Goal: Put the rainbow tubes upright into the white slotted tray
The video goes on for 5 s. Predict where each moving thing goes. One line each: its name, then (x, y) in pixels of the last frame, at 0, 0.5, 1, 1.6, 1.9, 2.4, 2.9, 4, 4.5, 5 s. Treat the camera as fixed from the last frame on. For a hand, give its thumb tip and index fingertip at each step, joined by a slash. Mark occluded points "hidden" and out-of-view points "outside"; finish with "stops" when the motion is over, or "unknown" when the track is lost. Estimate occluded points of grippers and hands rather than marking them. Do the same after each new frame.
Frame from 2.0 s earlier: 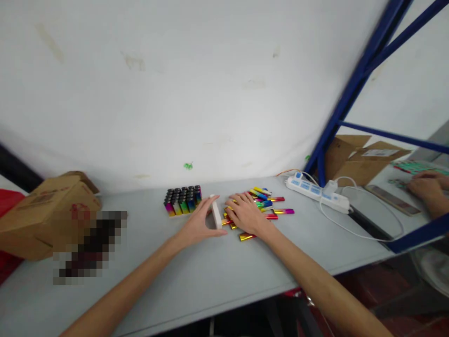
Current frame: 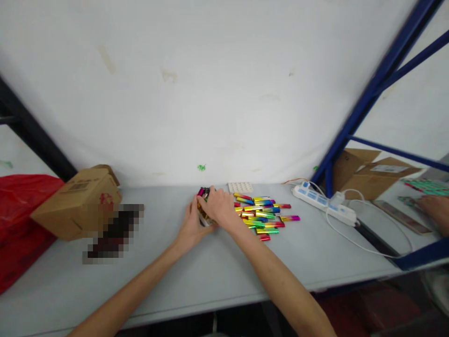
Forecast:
white slotted tray half: (204, 218) (222, 207) (224, 207) (224, 207) (225, 207) (223, 209) (219, 210) (202, 202) (196, 190) (198, 192)
bunch of rainbow tubes: (204, 199) (234, 214) (237, 211) (238, 210) (238, 210) (238, 210) (236, 211) (244, 209) (237, 217) (237, 217)
left hand: (219, 224)/(199, 193) (233, 223)/(226, 189) (232, 225)/(225, 190) (232, 225)/(226, 191) (231, 226)/(226, 191) (231, 228)/(229, 195) (227, 227)/(226, 196) (207, 211)/(204, 190) (205, 192)/(190, 187) (197, 198)/(196, 193)
right hand: (196, 194)/(210, 194) (218, 190)/(221, 185) unknown

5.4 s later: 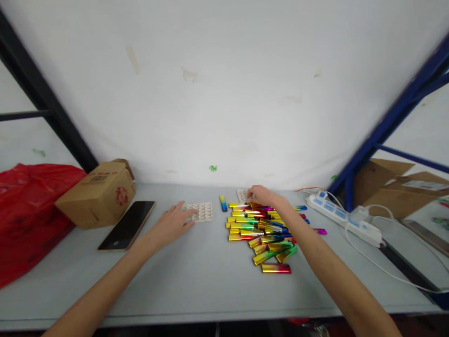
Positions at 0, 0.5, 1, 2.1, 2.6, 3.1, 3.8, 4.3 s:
white slotted tray half: (244, 196) (238, 188) (197, 226) (207, 229) (207, 229) (207, 229) (209, 230) (212, 239)
white slotted tray half: (199, 212) (191, 218) (204, 206) (202, 210) (202, 210) (202, 210) (204, 210) (211, 217)
left hand: (193, 221)/(196, 213) (188, 227)/(188, 210) (198, 210)/(196, 201) (112, 239)/(76, 257) unknown
right hand: (252, 200)/(248, 200) (241, 188)/(240, 191) (201, 236)/(200, 235) (210, 211)/(208, 211) (215, 210)/(212, 210) (240, 203)/(234, 202) (274, 267)/(269, 250) (283, 260)/(274, 254)

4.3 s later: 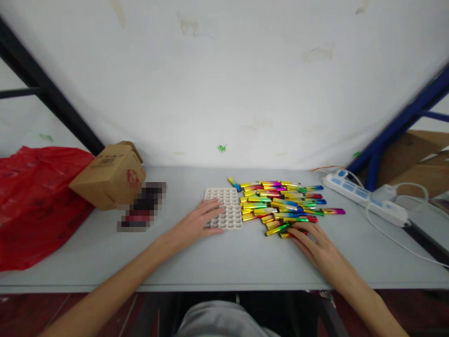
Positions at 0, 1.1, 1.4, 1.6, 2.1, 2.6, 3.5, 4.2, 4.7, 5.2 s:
red and gold tube: hidden (280, 208) (281, 189) (255, 181) (241, 187) (243, 187) (210, 188) stops
left hand: (221, 230)/(227, 211) (217, 225)/(216, 200) (215, 224)/(213, 202) (217, 224)/(216, 204) (216, 226)/(218, 206) (216, 227)/(216, 205) (217, 232)/(221, 215) (216, 231)/(219, 210) (215, 231)/(216, 209) (211, 232)/(212, 211)
right hand: (296, 237)/(287, 232) (283, 211)/(282, 205) (279, 176)/(275, 181) (249, 167)/(249, 176) (231, 186)/(239, 196) (230, 186)/(237, 197) (208, 188)/(214, 192) (262, 203)/(260, 202) (268, 209)/(268, 209) (272, 192)/(269, 190)

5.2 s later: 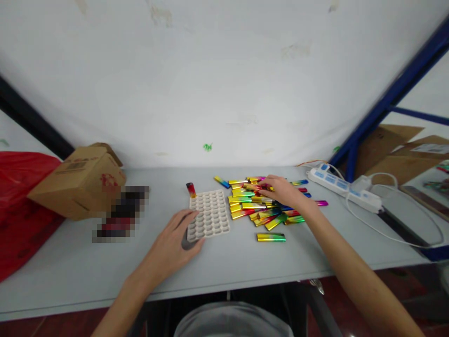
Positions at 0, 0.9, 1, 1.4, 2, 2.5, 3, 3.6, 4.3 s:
white slotted tray half: (209, 226) (216, 215) stops
white slotted tray half: (208, 201) (212, 193) (213, 194) (211, 192) (206, 196) stops
red and gold tube: hidden (251, 176) (247, 173) (229, 171) (223, 188) (222, 191) (209, 192) (199, 189) (197, 188)
left hand: (199, 235)/(199, 213) (208, 227)/(208, 205) (208, 226)/(207, 204) (209, 227)/(209, 208) (210, 226)/(211, 208) (211, 226)/(210, 208) (211, 226)/(211, 209) (212, 226)/(211, 212) (210, 229)/(211, 207)
right hand: (260, 189)/(257, 188) (243, 180)/(246, 177) (239, 171)/(241, 174) (221, 165)/(227, 178) (214, 185)/(224, 196) (214, 187)/(222, 197) (204, 188)/(211, 194) (197, 191)/(203, 190) (250, 185)/(247, 182)

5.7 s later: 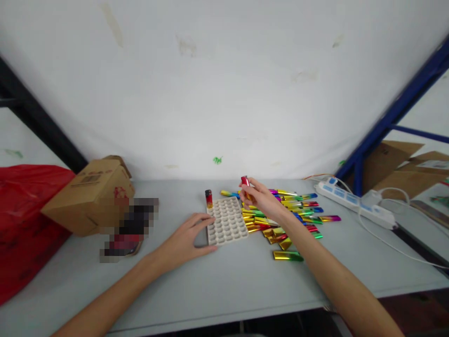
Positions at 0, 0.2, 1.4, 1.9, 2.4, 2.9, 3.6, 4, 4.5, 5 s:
red and gold tube: (246, 187) (233, 191) (221, 197) (216, 203) (210, 206) stops
red and gold tube: hidden hidden hidden hidden hidden hidden (253, 195) (252, 176) (235, 198) (234, 205)
right hand: (238, 185)/(241, 190) (225, 180)/(231, 196) (217, 195)/(216, 199) (213, 203)/(214, 202) (209, 206)/(209, 203) (236, 188)/(239, 194) (255, 199)/(252, 200) (256, 176)/(256, 176) (231, 188)/(230, 193) (218, 199)/(234, 214)

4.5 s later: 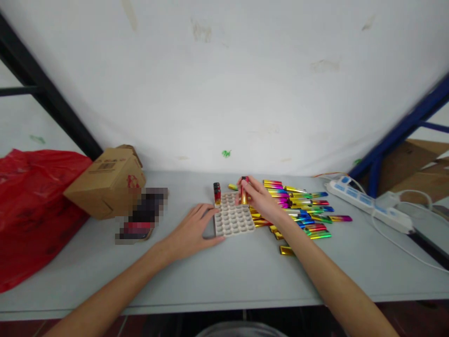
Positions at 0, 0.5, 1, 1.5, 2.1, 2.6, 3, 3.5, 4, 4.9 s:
red and gold tube: (244, 191) (242, 198) (242, 198) (232, 200) (219, 200) stops
red and gold tube: (273, 183) (273, 183) (273, 183) (273, 183) (273, 183) (274, 182) (272, 181) (273, 174) (245, 199) (234, 197)
right hand: (241, 180)/(238, 187) (226, 192)/(241, 207) (229, 194)/(238, 206) (222, 195)/(235, 203) (211, 203)/(220, 201) (281, 183)/(276, 183) (270, 185)/(270, 183) (271, 164)/(269, 171) (237, 183)/(245, 204) (228, 192)/(230, 201)

